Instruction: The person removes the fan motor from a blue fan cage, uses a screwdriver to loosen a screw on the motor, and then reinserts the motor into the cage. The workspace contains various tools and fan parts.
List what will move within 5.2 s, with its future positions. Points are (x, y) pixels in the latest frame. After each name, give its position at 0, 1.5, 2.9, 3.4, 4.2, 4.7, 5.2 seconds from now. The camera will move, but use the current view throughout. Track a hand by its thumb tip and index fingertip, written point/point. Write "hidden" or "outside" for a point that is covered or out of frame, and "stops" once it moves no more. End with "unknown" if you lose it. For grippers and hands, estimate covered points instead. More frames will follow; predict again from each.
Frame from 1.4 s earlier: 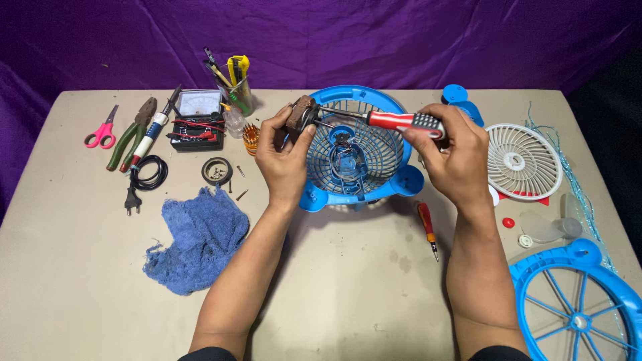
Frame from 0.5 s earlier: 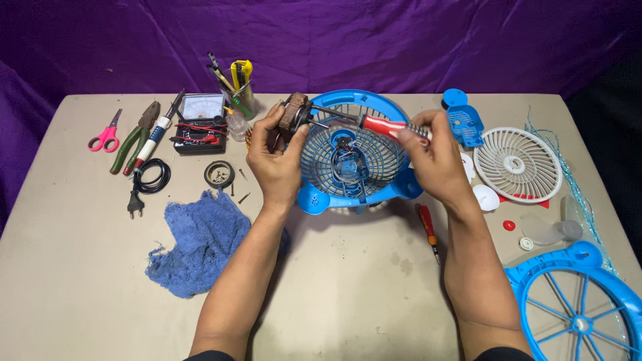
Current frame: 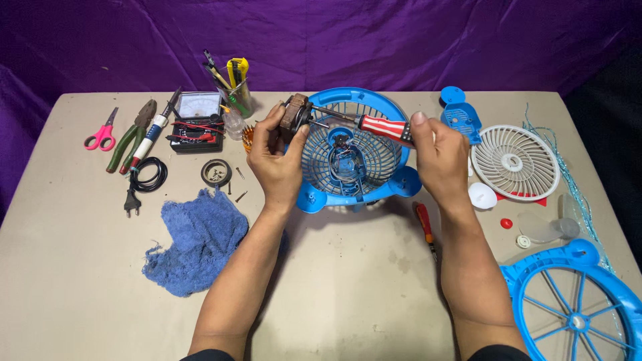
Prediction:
small metal fan motor: (295, 114) (290, 117) (206, 152) (195, 151) (193, 151) (205, 157) (204, 156)
screwdriver with stars-and-stripes handle: (381, 127) (373, 131) (293, 210) (290, 208) (298, 236) stops
left hand: (303, 129)/(285, 110) (301, 130)/(281, 112) (189, 151)/(186, 143) (174, 152)/(173, 142) (169, 152)/(170, 142) (182, 157)/(185, 148) (184, 155)/(185, 146)
right hand: (413, 123)/(411, 140) (388, 143)/(397, 133) (296, 233)/(283, 218) (279, 236)/(271, 223) (240, 179)/(245, 180) (235, 173)/(228, 176) (231, 190)/(239, 183)

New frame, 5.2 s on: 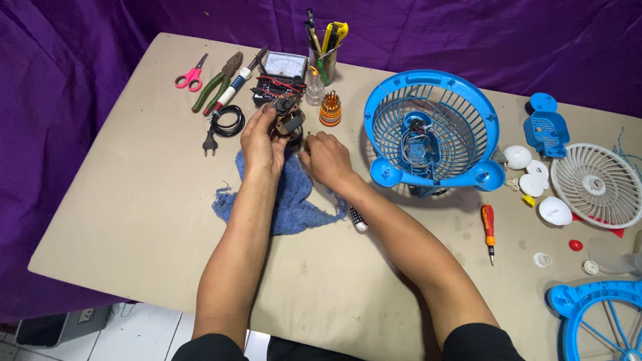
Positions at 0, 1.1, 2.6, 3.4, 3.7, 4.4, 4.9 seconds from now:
small metal fan motor: (287, 116) (342, 104) (410, 134) (357, 93) (346, 91) (383, 95) (403, 85)
screwdriver with stars-and-stripes handle: (355, 214) (355, 214) (355, 214) (353, 190) (350, 189) (481, 114) (493, 103)
left hand: (270, 111)/(271, 103) (323, 98)/(329, 86) (396, 119)/(405, 111) (335, 86)/(347, 80) (323, 83)/(334, 76) (376, 97)/(371, 75) (405, 90)/(396, 63)
right hand: (302, 154)/(310, 149) (339, 186)/(339, 179) (415, 125)/(420, 117) (357, 218)/(360, 204) (353, 206)/(349, 195) (507, 129)/(526, 103) (523, 114)/(536, 87)

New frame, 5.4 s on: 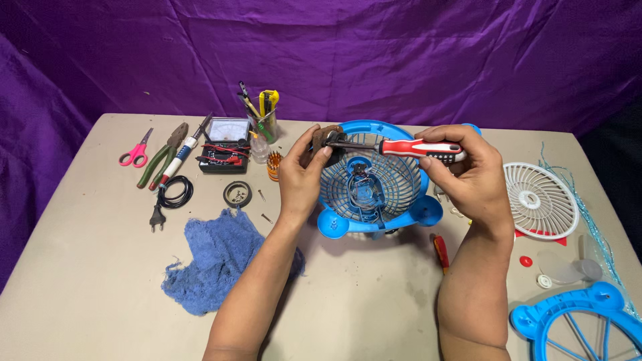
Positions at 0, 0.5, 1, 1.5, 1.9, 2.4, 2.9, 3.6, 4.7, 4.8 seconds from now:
screwdriver with stars-and-stripes handle: (406, 148) (404, 151) (403, 152) (403, 155) (401, 158) (400, 152) (397, 154) (393, 155) stops
left hand: (329, 150)/(318, 125) (328, 151)/(317, 129) (327, 153)/(319, 131) (327, 152)/(317, 129) (326, 152)/(316, 127) (325, 151)/(312, 127) (323, 153)/(309, 127) (318, 153)/(304, 129) stops
right hand: (422, 159)/(426, 136) (419, 166)/(423, 145) (422, 170)/(422, 151) (423, 174)/(419, 159) (418, 177)/(415, 159) (420, 153)/(431, 143) (419, 144)/(424, 143) (412, 156)/(422, 147) (407, 163)/(422, 147) (404, 165)/(421, 148)

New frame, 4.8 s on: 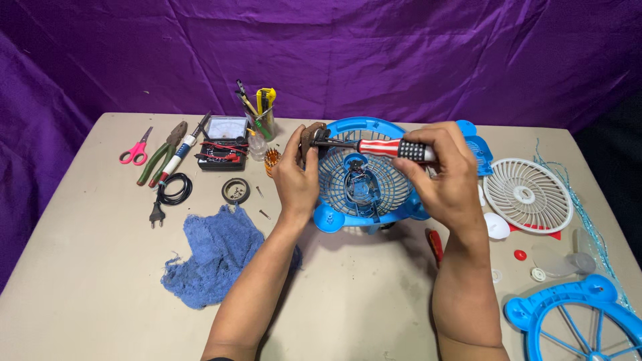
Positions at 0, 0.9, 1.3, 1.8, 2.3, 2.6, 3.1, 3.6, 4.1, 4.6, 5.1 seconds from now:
small metal fan motor: (313, 140) (300, 133) (298, 131) (294, 129) (286, 127) (291, 125) (292, 124) (269, 126) (308, 141) (353, 161) (363, 164)
screwdriver with stars-and-stripes handle: (382, 147) (374, 149) (373, 154) (369, 149) (362, 148) (368, 156) (360, 171) (302, 245) (292, 260) (313, 276) (313, 276)
left hand: (312, 148)/(300, 126) (301, 142)/(288, 121) (298, 142)/(285, 119) (292, 141)/(279, 118) (285, 139)/(270, 115) (290, 141)/(278, 115) (288, 137)/(274, 115) (259, 130)/(257, 115) (291, 135)/(300, 130) (343, 154)/(347, 145) (358, 162)/(357, 156)
right hand: (397, 157)/(413, 141) (390, 157)/(404, 140) (398, 147)/(402, 158) (390, 152)/(396, 150) (373, 163)/(387, 144) (397, 141)/(384, 169) (371, 178)/(373, 186) (312, 253)/(325, 249) (302, 279)/(310, 261) (375, 175)/(381, 158) (366, 178)/(368, 148)

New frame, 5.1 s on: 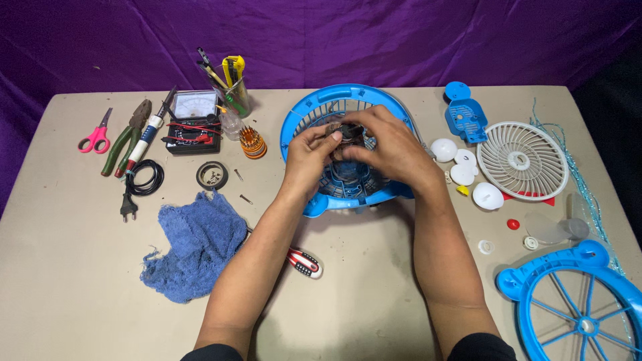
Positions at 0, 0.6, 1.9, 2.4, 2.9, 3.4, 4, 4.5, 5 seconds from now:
small metal fan motor: (344, 138) (352, 147) (349, 160) (349, 159) (346, 159) (351, 152) (346, 162) stops
left hand: (338, 135)/(338, 128) (345, 147)/(346, 138) (331, 170)/(338, 143) (336, 186)/(334, 151) (327, 167)/(335, 147) (322, 164)/(335, 143) (324, 165)/(340, 146) (335, 182)/(335, 153) (335, 181)/(337, 157)
right hand: (347, 154)/(348, 119) (357, 171)/(352, 128) (357, 182)/(344, 143) (356, 181)/(343, 141) (356, 165)/(350, 143) (361, 171)/(357, 143) (359, 182)/(344, 147) (361, 181)/(342, 149) (364, 173)/(347, 142)

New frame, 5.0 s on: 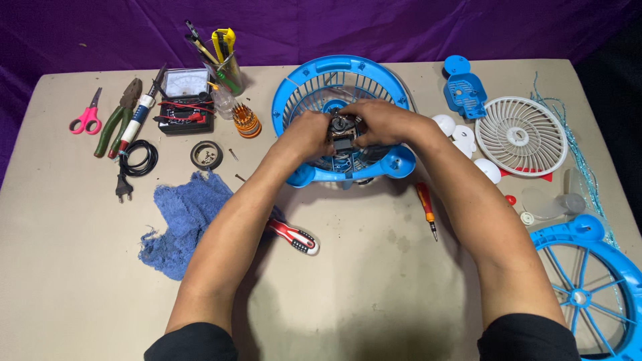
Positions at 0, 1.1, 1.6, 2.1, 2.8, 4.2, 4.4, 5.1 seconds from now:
left hand: (330, 154)/(331, 130) (334, 156)/(331, 128) (331, 160)/(332, 128) (336, 158)/(332, 130) (337, 124)/(337, 121) (333, 128)/(330, 121) (333, 131)/(332, 122) (329, 133)/(331, 124)
right hand: (359, 145)/(341, 114) (356, 150)/(344, 117) (357, 154)/(346, 123) (358, 159)/(342, 116) (351, 128)/(350, 110) (357, 159)/(349, 123) stops

